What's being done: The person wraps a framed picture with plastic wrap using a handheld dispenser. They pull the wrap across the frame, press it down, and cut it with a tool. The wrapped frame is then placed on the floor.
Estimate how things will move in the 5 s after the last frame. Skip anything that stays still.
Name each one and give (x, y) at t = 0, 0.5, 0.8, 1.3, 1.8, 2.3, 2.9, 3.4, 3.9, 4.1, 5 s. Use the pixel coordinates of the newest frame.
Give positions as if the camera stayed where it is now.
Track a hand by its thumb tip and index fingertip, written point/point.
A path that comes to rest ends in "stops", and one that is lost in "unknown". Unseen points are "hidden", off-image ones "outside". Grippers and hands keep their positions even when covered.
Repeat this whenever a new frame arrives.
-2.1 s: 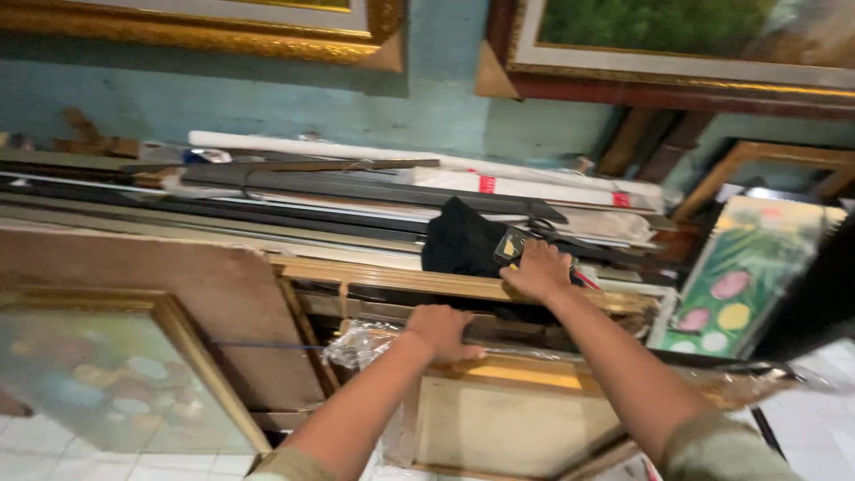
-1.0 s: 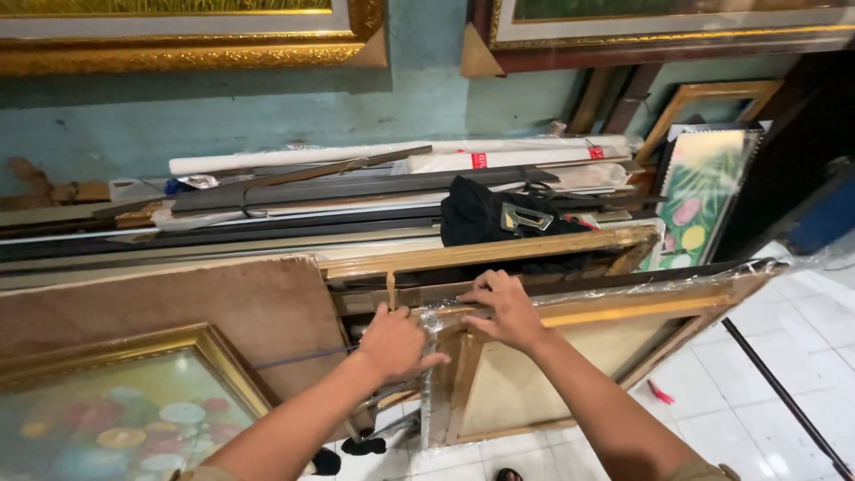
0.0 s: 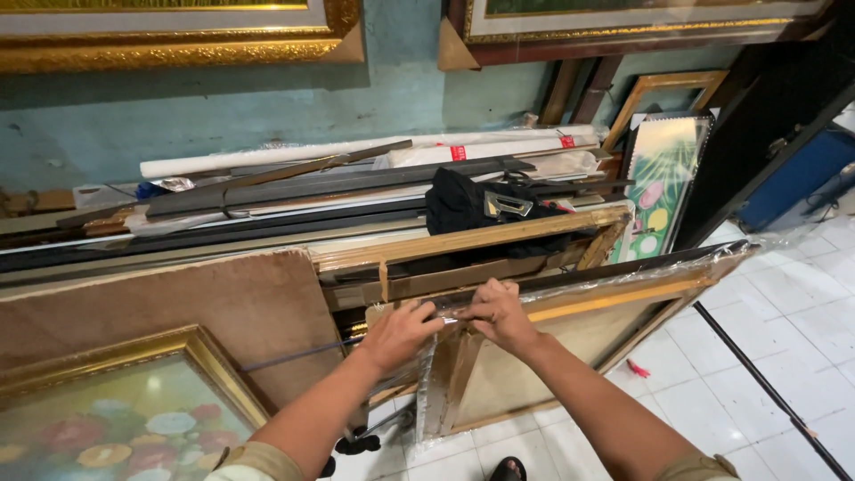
plastic-wrapped dark framed picture: (558, 345) (562, 350) (565, 349) (559, 337) (548, 325) (548, 321) (536, 322) (530, 305) (522, 295) (524, 299) (541, 301)
metal staple gun: (508, 206) (508, 206) (508, 206) (508, 206) (508, 206) (508, 206) (508, 206) (508, 206) (494, 206) (494, 202) (485, 318)
left hand: (434, 333)/(434, 329) (435, 330)/(436, 308) (439, 331)/(441, 326) (437, 344)/(437, 344) (433, 341)/(439, 342) (432, 339)/(438, 341) (469, 300)/(434, 275) (454, 296)/(432, 284) (447, 302)/(432, 287) (450, 303)/(433, 291) (452, 304)/(439, 282)
right hand: (465, 321)/(464, 318) (463, 323)/(462, 305) (466, 322)/(460, 317) (470, 335)/(465, 336) (466, 331)/(464, 331) (459, 318)/(448, 295) (463, 313)/(455, 287) (473, 226)/(470, 213) (493, 225)/(500, 208) (491, 223)/(505, 209) (484, 343)/(490, 315)

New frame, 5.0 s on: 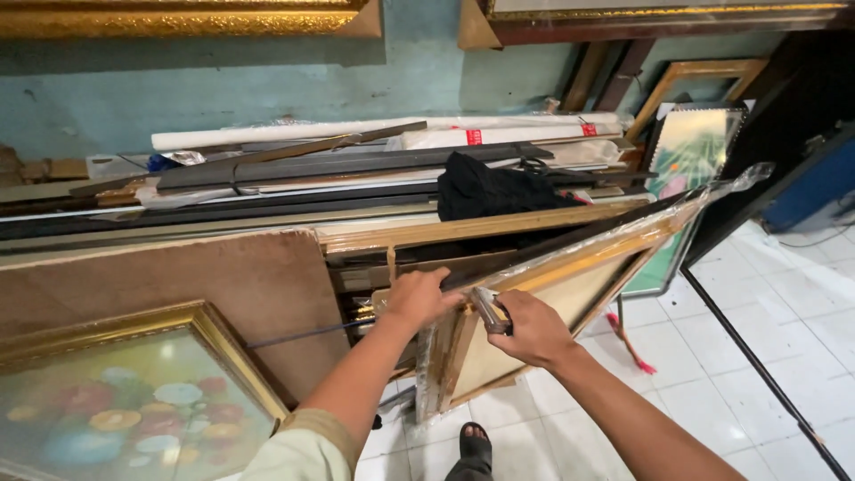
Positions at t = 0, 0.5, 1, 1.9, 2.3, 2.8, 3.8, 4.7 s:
plastic-wrapped dark framed picture: (550, 297) (552, 302) (552, 335) (584, 382) (587, 379) (594, 377) (575, 351) (549, 307)
metal staple gun: (492, 311) (490, 319) (491, 368) (548, 375) (535, 364) (526, 356) (551, 266) (493, 190)
left hand: (458, 295)/(447, 271) (460, 302)/(449, 278) (440, 325)/(426, 290) (516, 315)/(486, 291) (507, 328)/(485, 307) (507, 332)/(488, 308) (509, 296)/(478, 279) (473, 284)/(450, 258)
right hand: (489, 337)/(497, 308) (486, 343)/(493, 310) (494, 391)/(489, 355) (539, 393)/(543, 369) (527, 388)/(540, 356) (522, 381)/(540, 357) (534, 300)/(556, 263) (430, 233)/(424, 238)

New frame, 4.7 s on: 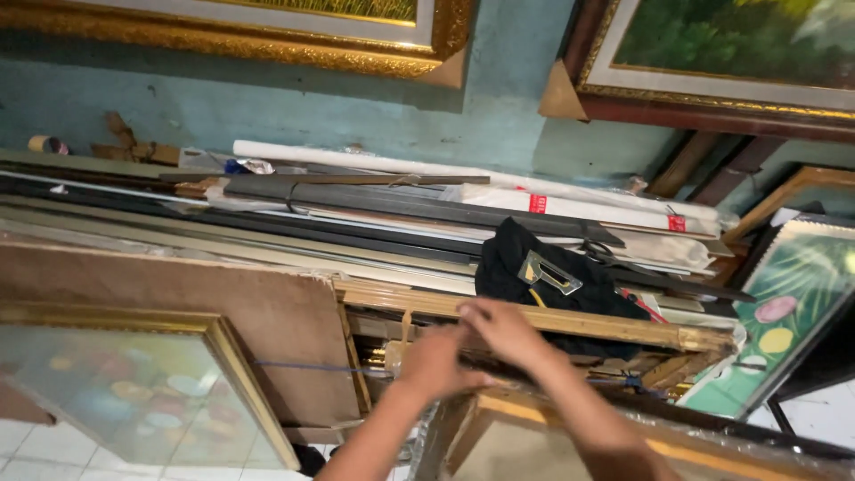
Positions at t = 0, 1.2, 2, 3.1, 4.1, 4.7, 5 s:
plastic-wrapped dark framed picture: (574, 441) outside outside (553, 445) (555, 470) outside outside
metal staple gun: (549, 274) (549, 274) (549, 274) (551, 265) (491, 322) (449, 423) (458, 428)
left hand: (493, 383)/(477, 342) (428, 387)/(435, 371) (431, 412)/(427, 401) (448, 369)/(451, 347) (447, 375)/(452, 350) (450, 385)/(458, 359) (444, 396)/(455, 370)
right hand: (461, 310)/(456, 310) (444, 395)/(450, 383) (444, 394)/(458, 367) (542, 288)/(558, 275) (481, 349)/(501, 342) (427, 450)/(475, 428) (445, 463)/(481, 429)

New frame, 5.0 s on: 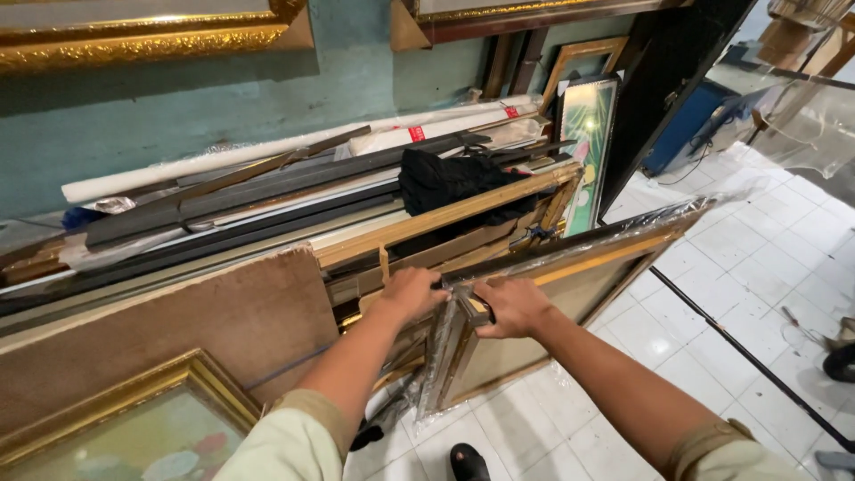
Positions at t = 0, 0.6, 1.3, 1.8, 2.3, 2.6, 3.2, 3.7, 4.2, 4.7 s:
plastic-wrapped dark framed picture: (548, 302) (536, 304) (522, 283) (547, 270) (549, 286) (550, 294) (545, 300) (542, 293) (525, 276) (525, 270)
metal staple gun: (472, 306) (482, 224) (437, 171) (452, 179) (452, 179) (452, 179) (452, 179) (452, 179) (442, 183) (440, 179)
left hand: (448, 295)/(441, 277) (444, 273)/(428, 268) (440, 263)/(426, 272) (427, 268)/(428, 276) (432, 274)/(423, 251) (447, 274)/(451, 262) (451, 279)/(451, 260) (444, 273)/(435, 255) (439, 262)/(434, 245) (437, 261)/(432, 242)
right hand: (475, 337)/(485, 300) (478, 249)/(491, 220) (426, 178)/(431, 163) (431, 250)/(439, 260) (448, 281)/(440, 286) (448, 296)/(463, 280) (456, 287)/(460, 294) (494, 229)/(501, 224) (439, 200)/(448, 190) (430, 201)/(450, 181)

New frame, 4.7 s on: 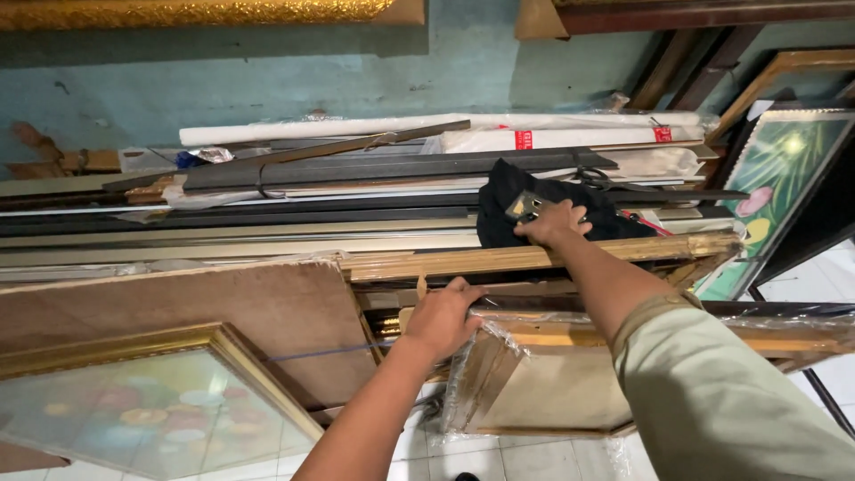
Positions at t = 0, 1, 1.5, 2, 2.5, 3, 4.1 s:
plastic-wrapped dark framed picture: (588, 377) (615, 404) (620, 421) (621, 406) (626, 407) (629, 410) (629, 402)
metal staple gun: (530, 208) (495, 361) (491, 362) (542, 382) (542, 366) (527, 377) (557, 381)
left hand: (479, 321)/(483, 293) (487, 319)/(488, 296) (482, 335)/(484, 306) (476, 346)/(486, 317) (501, 335)/(506, 300) (511, 327)/(496, 306) (541, 342)/(544, 329)
right hand: (509, 232)/(543, 212) (472, 374)/(501, 364) (467, 380)/(497, 357) (517, 399)/(552, 373) (522, 381)/(553, 352) (501, 393)/(533, 375) (549, 412)/(555, 376)

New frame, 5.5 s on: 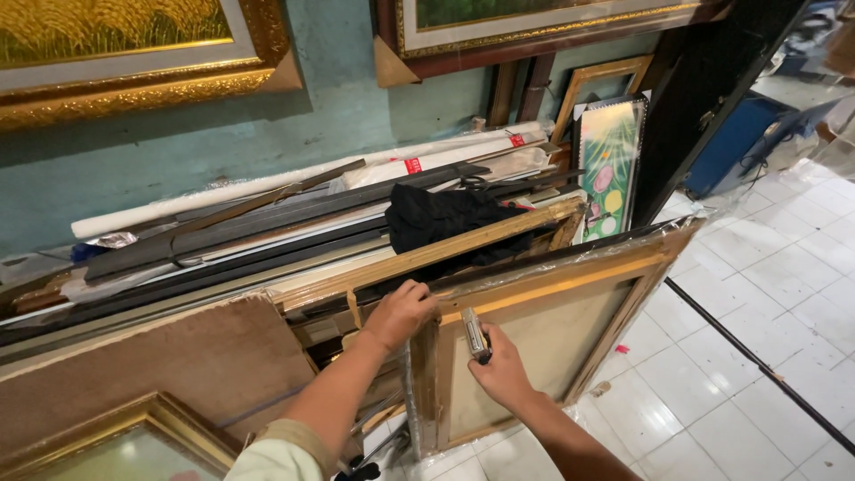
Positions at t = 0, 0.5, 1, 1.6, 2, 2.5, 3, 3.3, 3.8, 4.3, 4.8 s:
plastic-wrapped dark framed picture: (541, 337) (539, 340) (541, 346) (531, 341) (531, 336) (529, 323) (559, 331) (572, 353) (605, 390) outside outside
metal staple gun: (476, 335) (461, 335) (439, 336) (456, 323) (453, 230) (424, 215) stops
left hand: (422, 311)/(429, 307) (418, 305)/(406, 312) (418, 311)/(416, 295) (416, 321)/(418, 293) (474, 300)/(445, 291) (479, 304)/(447, 294) (480, 320)/(453, 311) (488, 343)/(461, 328) (515, 387)/(482, 368) outside outside
right hand: (473, 360)/(476, 331) (465, 359)/(460, 327) (437, 358)/(445, 328) (450, 346)/(466, 322) (445, 261)/(459, 229) (425, 236)/(422, 204) (493, 293)/(493, 290) (509, 308)/(513, 309) (609, 352)/(597, 322) outside/(652, 456) outside

